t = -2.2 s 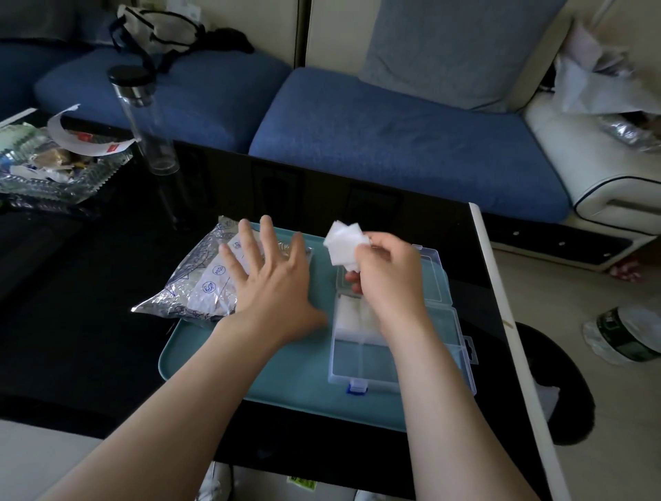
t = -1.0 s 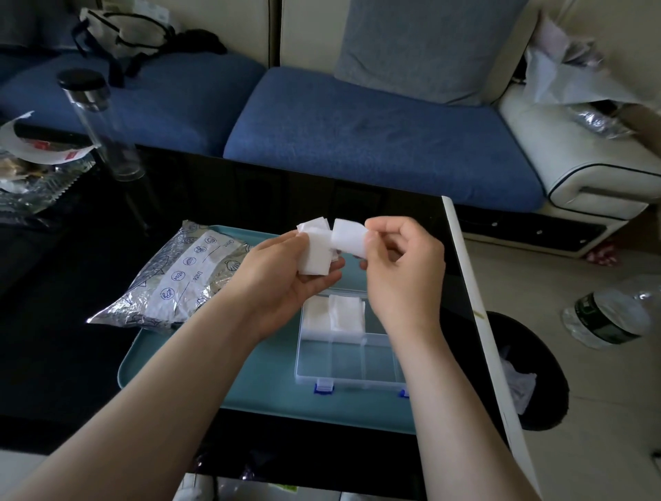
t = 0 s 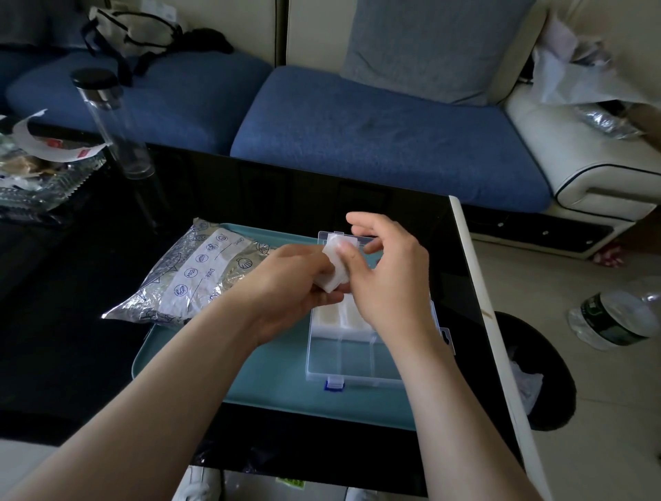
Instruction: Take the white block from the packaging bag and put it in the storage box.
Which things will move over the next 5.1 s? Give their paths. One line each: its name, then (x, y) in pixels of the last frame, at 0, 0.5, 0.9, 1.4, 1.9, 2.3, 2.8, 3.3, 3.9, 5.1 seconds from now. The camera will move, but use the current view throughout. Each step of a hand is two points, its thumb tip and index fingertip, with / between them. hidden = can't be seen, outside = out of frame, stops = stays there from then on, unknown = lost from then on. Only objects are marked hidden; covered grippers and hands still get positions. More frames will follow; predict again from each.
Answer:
bunch of white square pads: (336, 260) (332, 262) (334, 262) (335, 257) (333, 303) (327, 311) (319, 312) hidden hidden hidden
left hand: (327, 271)/(350, 267) (313, 256)/(335, 262) (327, 268)/(349, 264) (324, 271)/(323, 263) (317, 311)/(315, 292) (310, 330)/(321, 305) (271, 283)/(271, 246) (270, 291)/(245, 251) (250, 287)/(234, 251) (248, 289)/(235, 259)
right hand: (346, 241)/(350, 217) (403, 230)/(390, 221) (355, 252)/(345, 247) (343, 259)/(338, 261) (339, 295)/(343, 283) (327, 307)/(335, 287) (343, 298)/(328, 290) (262, 292)/(265, 290) (276, 280)/(277, 262) (256, 283)/(253, 294)

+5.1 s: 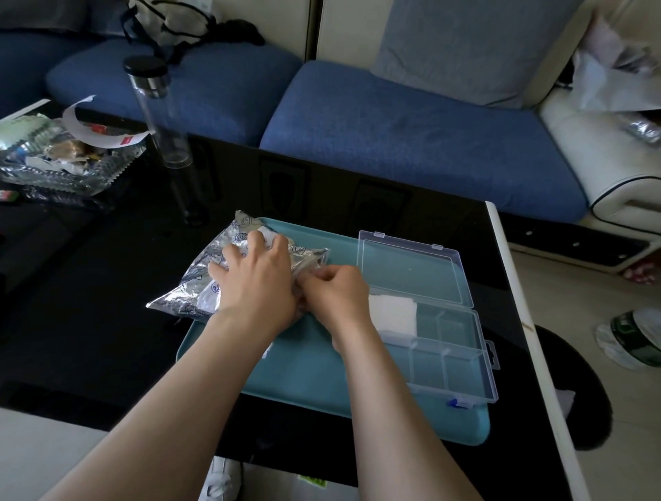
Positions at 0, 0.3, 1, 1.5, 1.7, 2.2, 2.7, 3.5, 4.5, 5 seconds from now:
bunch of white square pads: hidden (320, 274) (316, 274) (314, 274) (318, 275) (366, 248) (408, 245) (408, 255) (375, 249) (408, 250)
left hand: (292, 287)/(279, 255) (281, 289)/(278, 255) (287, 271)/(278, 250) (292, 262)/(277, 244) (290, 256)/(278, 245) (312, 282)/(326, 279) (395, 239)/(393, 242) (389, 246)/(392, 243) (362, 236)/(364, 241) (390, 242)/(398, 250)
right hand: (301, 281)/(295, 292) (284, 276)/(308, 260) (298, 274)/(322, 259) (295, 274)/(300, 273) (318, 282)/(311, 275) (361, 245)/(370, 235) (397, 245)/(402, 237) (421, 249)/(410, 240) (436, 238)/(421, 226) (414, 233)/(421, 241)

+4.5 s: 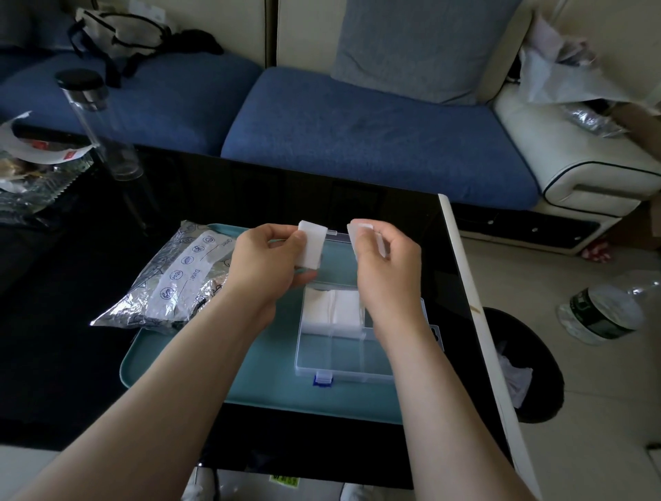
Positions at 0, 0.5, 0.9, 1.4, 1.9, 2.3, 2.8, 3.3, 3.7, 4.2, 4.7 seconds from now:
bunch of white square pads: (312, 245) (341, 244) (341, 241) (330, 242) (335, 239) (326, 245) (321, 244) (333, 243) (321, 241) stops
left hand: (300, 234)/(302, 238) (323, 237)/(332, 244) (327, 237)/(328, 239) (312, 240)/(314, 236) (315, 237)/(332, 233) (313, 244)/(319, 242) (304, 244)/(309, 237) (328, 234)/(339, 242) (318, 233)/(322, 238) (313, 230)/(318, 235) (321, 232)/(327, 238)
right hand: (367, 230)/(354, 220) (345, 227)/(353, 234) (343, 229)/(353, 231) (366, 230)/(380, 211) (336, 233)/(338, 232) (341, 247)/(349, 222) (355, 231)/(354, 209) (346, 223)/(347, 216) (336, 255)/(343, 214) (320, 258)/(325, 230) (319, 241)/(316, 231)

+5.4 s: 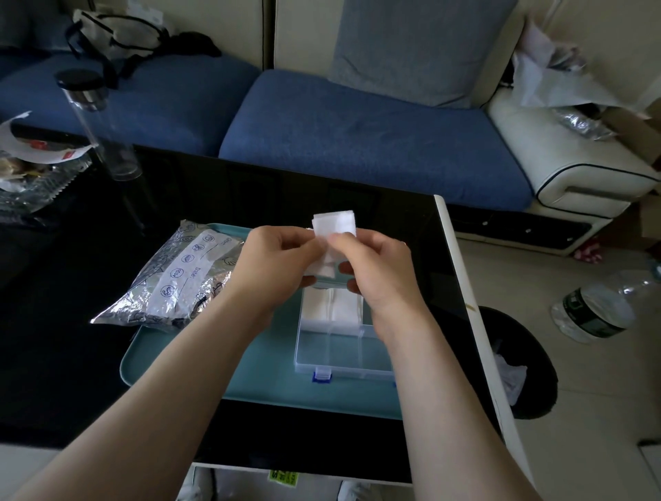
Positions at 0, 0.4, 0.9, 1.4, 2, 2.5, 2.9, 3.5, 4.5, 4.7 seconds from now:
bunch of white square pads: (332, 238) (337, 245) (332, 246) (340, 279) (318, 299) (317, 304) (320, 307) (305, 316) hidden hidden
left hand: (323, 240)/(329, 246) (324, 257)/(335, 229) (323, 241)/(330, 229) (291, 273)/(299, 273) (298, 314)/(306, 294) (295, 306)/(313, 292) (287, 297)/(312, 305) (256, 297)/(239, 249) (250, 261)/(236, 246) (256, 261)/(235, 246)
right hand: (335, 236)/(335, 230) (341, 241)/(341, 236) (336, 239)/(340, 237) (347, 281)/(346, 286) (322, 298)/(332, 290) (325, 293)/(337, 300) (328, 292)/(332, 281) (320, 279)/(304, 272) (266, 269)/(273, 277) (281, 266)/(284, 270)

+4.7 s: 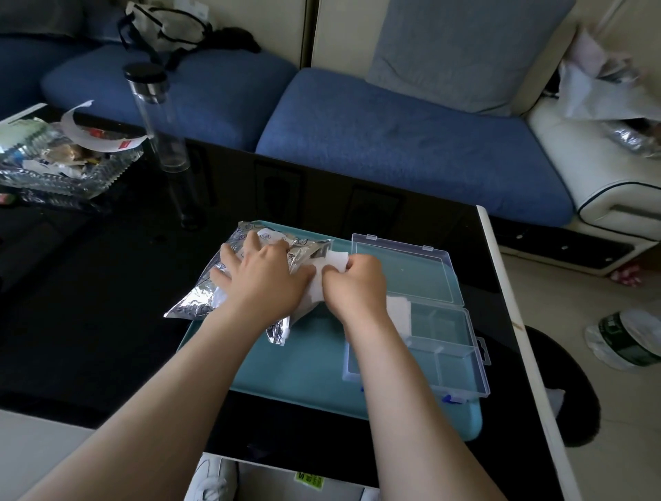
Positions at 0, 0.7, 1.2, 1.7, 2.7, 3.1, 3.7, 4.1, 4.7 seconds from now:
bunch of white square pads: (327, 271) (377, 238) (403, 257) (392, 261) (391, 267) (389, 273) (397, 264) (390, 264) (406, 290)
left hand: (310, 263)/(287, 246) (356, 241)/(375, 233) (387, 256)/(396, 269) (375, 251)/(386, 264) (373, 259)/(386, 265) (385, 256)/(392, 270) (392, 247)/(398, 270) (379, 246)/(398, 272) (342, 297)/(359, 302)
right hand: (332, 270)/(338, 274) (390, 234)/(390, 228) (422, 244)/(423, 232) (405, 260)/(410, 249) (418, 251)/(417, 243) (358, 297)/(391, 238) (372, 273)/(392, 260) (375, 278)/(383, 245) (413, 285)/(407, 264)

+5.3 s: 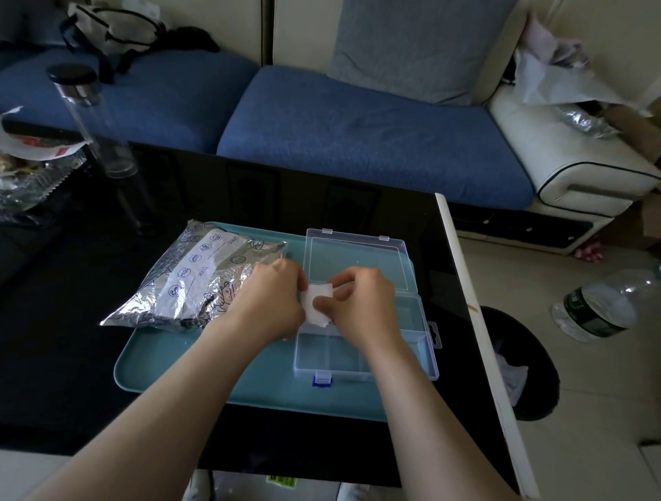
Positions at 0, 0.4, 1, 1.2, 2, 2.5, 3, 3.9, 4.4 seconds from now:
silver foil packaging bag: (197, 276) (197, 276) (197, 276) (197, 276) (187, 281) (177, 278) (172, 277) (173, 281) (181, 279)
bunch of white square pads: hidden hidden hidden hidden hidden (253, 287) (249, 280) (302, 254) (320, 239)
left hand: (288, 306)/(302, 289) (328, 333)/(310, 298) (322, 329)/(312, 304) (306, 318)/(314, 309) (277, 287)/(248, 241) (233, 278)/(224, 260) (220, 280)/(220, 258) (276, 292)/(271, 241) (316, 237)/(329, 240)
right hand: (316, 303)/(329, 289) (335, 284)/(341, 277) (325, 302)/(326, 296) (315, 303)/(311, 293) (316, 273)/(303, 256) (269, 289)/(258, 270) (238, 281)/(248, 274) (305, 258)/(302, 238) (332, 234)/(332, 224)

